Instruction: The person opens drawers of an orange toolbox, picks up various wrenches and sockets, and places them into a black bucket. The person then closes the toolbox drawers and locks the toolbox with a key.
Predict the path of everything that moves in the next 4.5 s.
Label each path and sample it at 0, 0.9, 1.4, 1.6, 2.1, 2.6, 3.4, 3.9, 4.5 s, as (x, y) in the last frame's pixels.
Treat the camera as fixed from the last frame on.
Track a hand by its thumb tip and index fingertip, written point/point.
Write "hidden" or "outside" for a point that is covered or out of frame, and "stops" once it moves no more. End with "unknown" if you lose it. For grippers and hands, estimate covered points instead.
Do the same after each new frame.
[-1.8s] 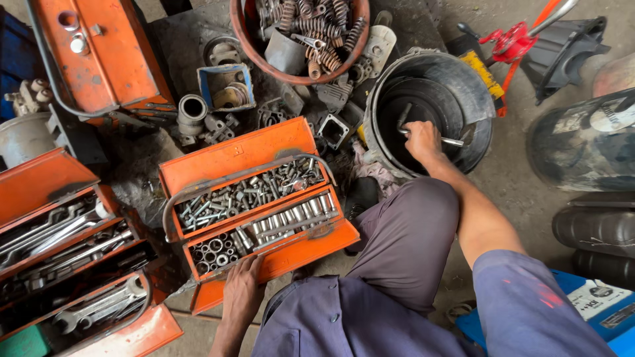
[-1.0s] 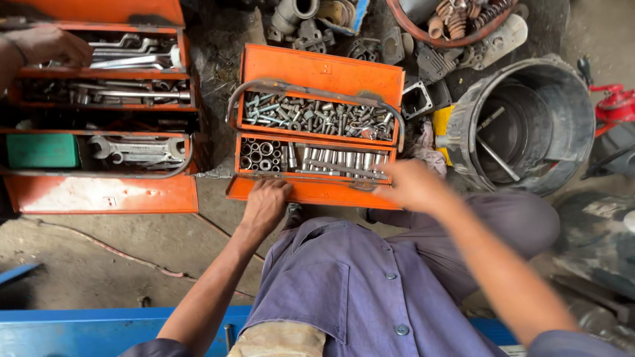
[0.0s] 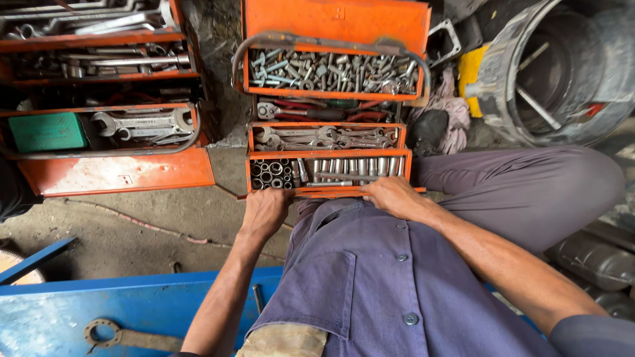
orange cantilever toolbox: (332, 107) (332, 122) (320, 122) (322, 115) (322, 115) (322, 115) (322, 115) (322, 115) (360, 129)
short open-end wrench: hidden hidden hidden hidden hidden (401, 154) (603, 75) (627, 108) (627, 108)
left hand: (288, 197)/(291, 198) (302, 195)/(296, 186) (342, 160)/(331, 157) (340, 160)/(332, 155) (346, 156)/(346, 154) (359, 149)/(354, 150) (349, 139)/(347, 133) (358, 66)/(362, 34) (355, 119)/(354, 89)
right hand: (367, 199)/(364, 192) (370, 195)/(380, 189) (371, 189)/(398, 168) (375, 189)/(400, 166) (438, 126)/(445, 125) (392, 151)/(399, 131) (527, 95)/(518, 92) (508, 87)/(504, 80) (445, 80)/(452, 76)

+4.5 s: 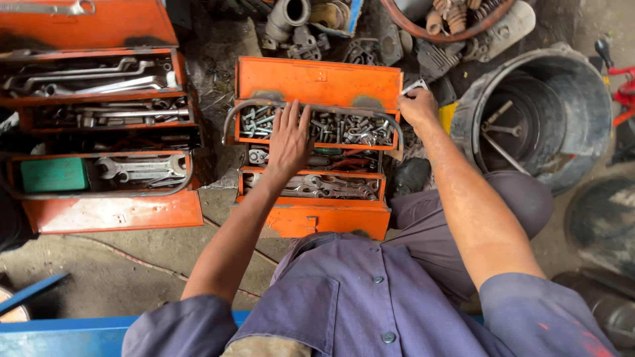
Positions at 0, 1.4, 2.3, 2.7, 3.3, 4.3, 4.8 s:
orange cantilever toolbox: (316, 147) (307, 160) (306, 155) (308, 141) (330, 134) stops
shiny ring spanner: hidden hidden hidden hidden (303, 101) (378, 68) (441, 59)
left hand: (310, 137)/(305, 109) (241, 85)/(244, 84) (247, 71)/(251, 67) (276, 117)/(277, 109) (302, 105)/(305, 103) (316, 56)/(321, 58) (298, 108)/(303, 86)
right hand: (400, 98)/(407, 94) (371, 103)/(376, 97) (386, 91)/(383, 76) (384, 90)/(386, 69) (468, 45)/(458, 41) (395, 81)/(386, 89) (443, 61)/(432, 63)

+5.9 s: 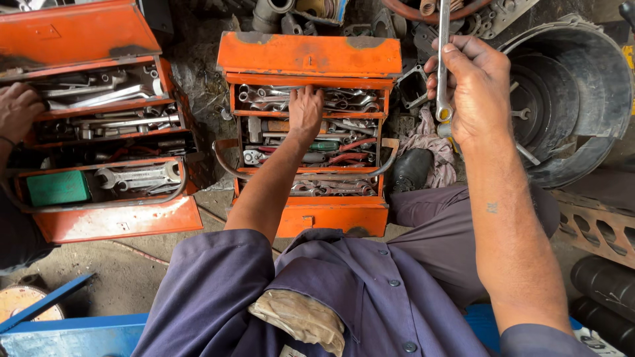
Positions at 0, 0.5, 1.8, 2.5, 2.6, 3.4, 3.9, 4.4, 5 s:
shiny ring spanner: (443, 55) (443, 51) (413, 57) (343, 138) (339, 141) (323, 125) (346, 103) (476, 108) (484, 125)
long ring spanner: hidden (323, 98) (286, 131) (283, 143) (285, 143) (298, 124) (342, 100) (487, 102) (494, 123)
left hand: (311, 107)/(315, 97) (316, 104)/(321, 106) (296, 135)/(301, 125) (274, 148)/(272, 146) (271, 146)/(271, 147) (295, 155)/(291, 154) (318, 165)/(306, 134) (306, 155)/(306, 147) (308, 133)/(297, 112)
right hand: (446, 46)/(434, 47) (442, 48)/(431, 48) (418, 58)/(423, 85) (345, 132)/(337, 140) (341, 138)/(332, 147) (333, 116)/(321, 113) (345, 95)/(336, 91) (462, 105)/(460, 98) (517, 98)/(516, 92)

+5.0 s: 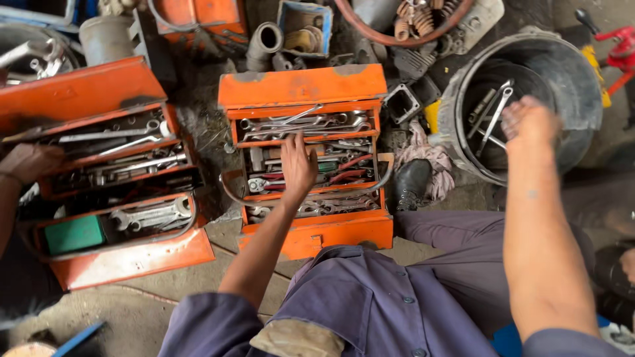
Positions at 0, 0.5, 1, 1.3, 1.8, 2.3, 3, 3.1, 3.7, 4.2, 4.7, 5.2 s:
wooden-handled hammer: (278, 154) (278, 154) (278, 154) (278, 154) (278, 154) (278, 154) (278, 154) (278, 154) (278, 169) (263, 187) (346, 159) (476, 114)
left hand: (312, 150)/(300, 131) (299, 128)/(299, 123) (306, 135)/(312, 123) (326, 152)/(336, 135) (297, 134)/(307, 113) (313, 148)/(322, 127) (323, 171)/(336, 152) (337, 173)/(348, 153) (288, 161)/(291, 155) (272, 184)/(279, 183) (353, 211)/(370, 203) (290, 205)/(276, 176)
right hand: (527, 103)/(525, 97) (559, 84)/(548, 78) (553, 79)/(543, 77) (546, 81)/(539, 77) (536, 80)/(528, 79) (533, 83)/(528, 80) (523, 86)/(515, 80) (535, 90)/(523, 84) (536, 80)/(525, 77) (453, 101)/(443, 98) (341, 142)/(340, 156) (449, 112)/(452, 113)

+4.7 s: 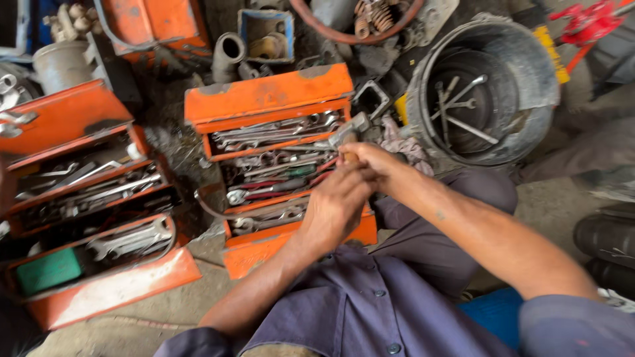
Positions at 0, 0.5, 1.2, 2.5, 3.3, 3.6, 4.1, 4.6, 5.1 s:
wooden-handled hammer: (348, 147) (461, 94) (457, 127) (448, 111) stops
green-handled screwdriver: (294, 173) (294, 173) (294, 173) (294, 173) (294, 173) (294, 173) (300, 168) (368, 96) (502, 53)
left hand: (362, 195)/(376, 183) (300, 214)/(282, 190) (295, 216)/(276, 196) (306, 216)/(289, 201) (253, 190)/(253, 183) (268, 192)/(260, 184) (258, 173)/(260, 175) (318, 120)/(314, 116) (281, 192)/(270, 178)
right hand: (339, 143)/(340, 156) (430, 101)/(433, 102) (450, 131)/(454, 131) (472, 74)/(465, 63) (469, 34)/(458, 45) (459, 38)/(450, 47) (451, 27)/(444, 31) (396, 96)/(387, 83) (522, 55)/(522, 55)

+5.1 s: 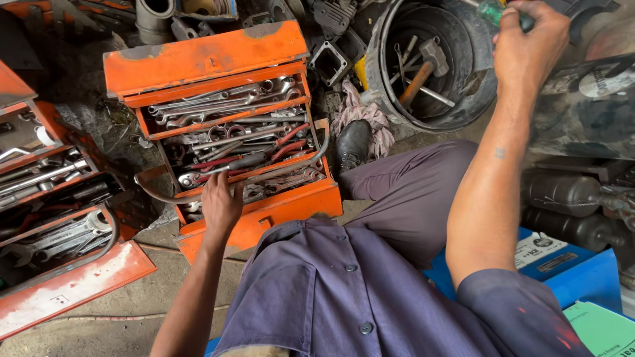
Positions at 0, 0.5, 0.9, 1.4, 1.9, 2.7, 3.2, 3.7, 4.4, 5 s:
green-handled screwdriver: (488, 10) (488, 26) (447, 35) (439, 34) (427, 54) (421, 74) stops
left hand: (241, 183)/(225, 169) (245, 189)/(227, 176) (248, 196)/(232, 184) (246, 199)/(227, 191) (245, 200)/(227, 191) (235, 158)/(233, 148) (238, 152)/(236, 146) (245, 159)/(227, 149) (254, 143)/(250, 147) (266, 152)/(257, 150)
right hand: (513, 14)/(512, 13) (505, 21)/(507, 14) (438, 64)/(441, 50) (436, 74)/(434, 63) (435, 77)/(431, 67) (428, 111)/(421, 93) (421, 50)/(422, 38) (437, 22)/(440, 8) (375, 52)/(378, 37) (400, 59)/(404, 43)

